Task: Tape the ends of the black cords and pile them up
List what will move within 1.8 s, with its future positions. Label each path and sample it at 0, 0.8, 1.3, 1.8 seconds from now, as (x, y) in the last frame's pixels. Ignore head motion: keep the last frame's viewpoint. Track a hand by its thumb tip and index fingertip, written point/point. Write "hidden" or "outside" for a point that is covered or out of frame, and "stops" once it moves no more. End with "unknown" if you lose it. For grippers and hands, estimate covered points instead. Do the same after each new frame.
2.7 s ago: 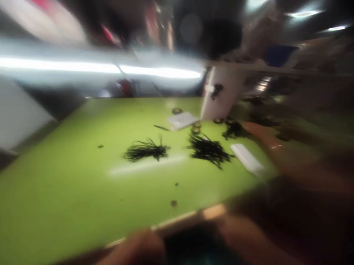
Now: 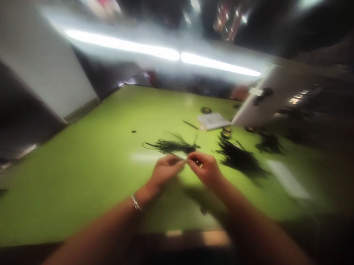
right hand: (189, 160)/(187, 162) (193, 161)/(189, 164) (191, 160)/(189, 159) (189, 167)/(181, 166)

